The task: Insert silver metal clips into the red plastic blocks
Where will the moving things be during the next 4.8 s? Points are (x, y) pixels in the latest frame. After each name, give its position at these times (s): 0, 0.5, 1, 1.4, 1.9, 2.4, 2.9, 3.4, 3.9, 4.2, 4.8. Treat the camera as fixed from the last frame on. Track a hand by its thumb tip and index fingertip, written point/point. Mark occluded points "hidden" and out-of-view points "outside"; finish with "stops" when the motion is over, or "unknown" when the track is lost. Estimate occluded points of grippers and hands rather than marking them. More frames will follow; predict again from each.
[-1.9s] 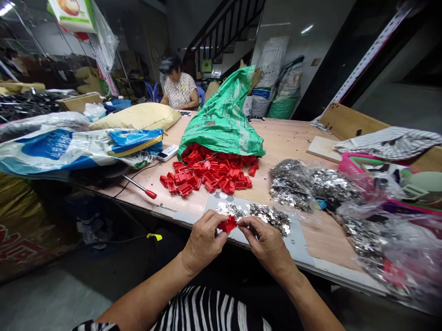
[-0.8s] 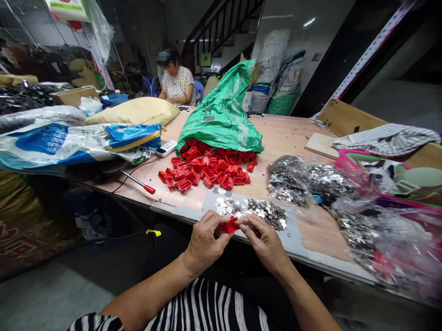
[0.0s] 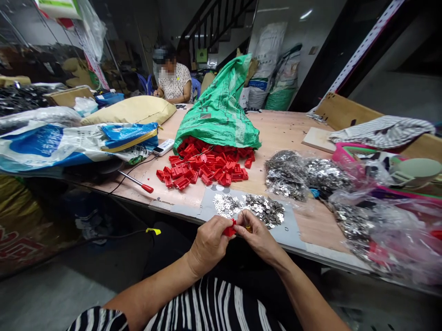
red plastic block: (230, 229) (231, 238) (230, 247) (220, 230) (215, 227) (216, 227) (222, 229) (227, 231) (229, 234) (227, 228) (228, 229)
small yellow-handled pick tool: (247, 225) (249, 235) (247, 242) hidden hidden hidden (246, 223) (248, 228) (248, 229) (251, 231) (253, 233)
silver metal clip: hidden hidden hidden hidden hidden (247, 211) (230, 224) (232, 225) hidden hidden hidden
left hand: (230, 231)/(237, 226) (235, 243)/(237, 233) (235, 259)/(233, 242) (222, 236)/(216, 224) (218, 232)/(212, 221) (219, 232)/(212, 223) (226, 235)/(224, 225) (230, 235)/(232, 227) (231, 239)/(239, 226) (232, 236)/(232, 220) (233, 236)/(230, 218)
right hand: (234, 223)/(240, 226) (235, 234)/(242, 234) (238, 247)/(240, 245) (244, 217)/(244, 216) (248, 208)/(248, 210) (249, 211)/(248, 210) (230, 220)/(232, 224) (235, 224)/(237, 226) (234, 228)/(237, 228) (236, 228)/(239, 229) (239, 229)/(242, 230)

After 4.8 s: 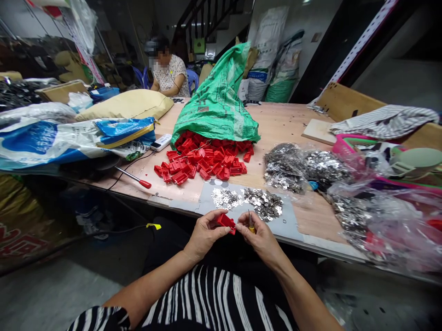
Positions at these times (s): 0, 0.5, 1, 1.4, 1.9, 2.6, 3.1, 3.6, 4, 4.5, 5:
red plastic block: (227, 222) (224, 222) (218, 213) (218, 213) (218, 215) (215, 214) (222, 222) (217, 239) hidden hidden hidden
small yellow-handled pick tool: (251, 225) (247, 224) (231, 220) (229, 221) (227, 219) (232, 224) (234, 226) (236, 225) hidden hidden hidden
left hand: (231, 229)/(228, 212) (230, 229)/(228, 215) (223, 220)/(227, 206) (222, 219)/(226, 207) (223, 221)/(226, 209) (220, 214)/(216, 209) (218, 217)/(218, 218) (218, 233)/(217, 232) (211, 237)/(212, 232) (210, 232)/(211, 232) (185, 191)/(183, 179)
right hand: (237, 222)/(240, 223) (232, 222)/(236, 217) (233, 221)/(228, 218) (233, 222)/(226, 220) (230, 220)/(224, 221) (233, 223)/(226, 208) (231, 223)/(223, 215) (241, 221)/(232, 218) (253, 212)/(250, 207) (253, 203)/(251, 204) (250, 209)/(247, 210)

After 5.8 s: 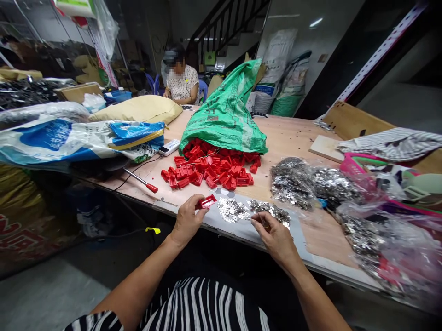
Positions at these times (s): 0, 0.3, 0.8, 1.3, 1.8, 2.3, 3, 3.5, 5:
red plastic block: (206, 202) (222, 215) (228, 224) (230, 230) (229, 237) (230, 240) (232, 244) (232, 244) (239, 253)
small yellow-handled pick tool: (265, 224) (255, 224) (254, 230) (257, 233) hidden hidden hidden (254, 236) (257, 249)
silver metal clip: (249, 219) (238, 219) (237, 224) (240, 232) (238, 229) (239, 234) (238, 236) (239, 236) hidden
left hand: (206, 207)/(207, 200) (217, 220)/(223, 208) (228, 232)/(231, 220) (228, 226)/(229, 214) (226, 227)/(234, 229) (229, 230)/(232, 227) (230, 233)/(235, 232) (231, 233)/(234, 230) (242, 261)/(247, 246)
right hand: (252, 219)/(253, 220) (241, 220)/(240, 221) (241, 225)/(239, 226) (244, 230)/(241, 233) (244, 232)/(238, 231) (244, 236)/(237, 239) (241, 238)/(237, 243) (241, 235)/(243, 238) (247, 252)/(242, 246)

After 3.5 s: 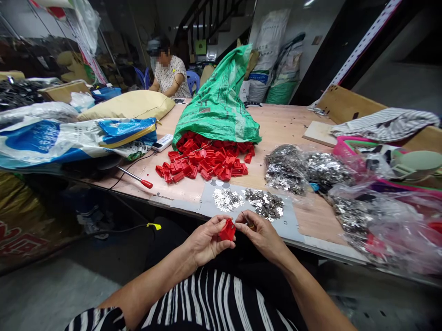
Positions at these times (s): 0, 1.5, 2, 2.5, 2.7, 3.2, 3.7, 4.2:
red plastic block: (227, 231) (233, 239) (226, 228) (220, 224) (221, 223) (223, 224) (224, 221) (222, 218)
small yellow-handled pick tool: (249, 222) (251, 235) (252, 221) hidden hidden hidden (249, 215) (248, 223)
silver metal clip: hidden hidden hidden hidden hidden (240, 204) (236, 217) (234, 220)
left hand: (226, 221)/(229, 218) (237, 246)/(241, 232) (229, 233)/(228, 223) (224, 227)/(221, 218) (224, 227)/(222, 218) (226, 227)/(223, 219) (226, 225)/(223, 216) (225, 221)/(225, 204)
right hand: (236, 222)/(238, 225) (242, 238)/(237, 232) (238, 219)/(236, 216) (237, 205)/(238, 208) (240, 205)/(239, 206) (242, 203)/(242, 205) (239, 215)/(240, 219) (238, 219)/(235, 221)

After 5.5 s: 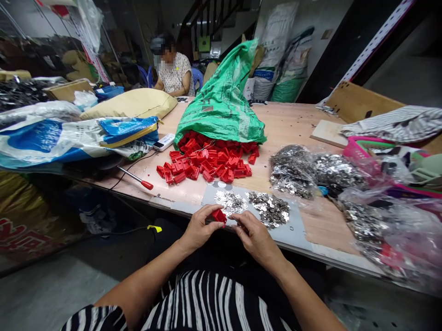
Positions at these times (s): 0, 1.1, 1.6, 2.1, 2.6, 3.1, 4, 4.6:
silver metal clip: (230, 217) (229, 229) (230, 229) (230, 230) hidden hidden hidden hidden
left hand: (225, 223)/(225, 207) (226, 222)/(228, 205) (226, 222)/(228, 205) (228, 224)/(230, 207) (226, 228)/(228, 211) (226, 226)/(230, 212) (227, 228)/(230, 215) (224, 222)/(222, 218)
right hand: (235, 224)/(227, 217) (232, 229)/(228, 231) (234, 230)/(229, 231) (235, 232)/(228, 232) (237, 225)/(229, 217) (235, 227)/(229, 225) (233, 225)/(228, 228) (237, 232)/(231, 214)

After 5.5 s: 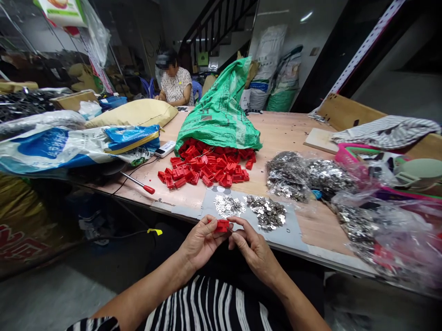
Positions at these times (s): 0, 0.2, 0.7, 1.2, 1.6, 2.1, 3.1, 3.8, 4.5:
red plastic block: (222, 226) (224, 227) (215, 219) (220, 223) (220, 224) (220, 222) (228, 230) (218, 237) hidden
small yellow-handled pick tool: (237, 231) (238, 232) (233, 226) (230, 227) (229, 227) (229, 226) hidden (250, 236) hidden
left hand: (218, 221)/(213, 225) (219, 222)/(215, 226) (222, 226)/(221, 213) (223, 229)/(226, 217) (224, 230)/(229, 217) (225, 229)/(228, 219) (225, 224)/(225, 227) (216, 238)/(217, 234) (208, 239)/(209, 236)
right hand: (233, 233)/(227, 217) (231, 232)/(226, 219) (234, 227)/(229, 225) (232, 228)/(225, 226) (233, 228)/(226, 228) (232, 229)/(226, 226) (237, 234)/(228, 224) (249, 237)/(246, 234) (264, 226)/(262, 223)

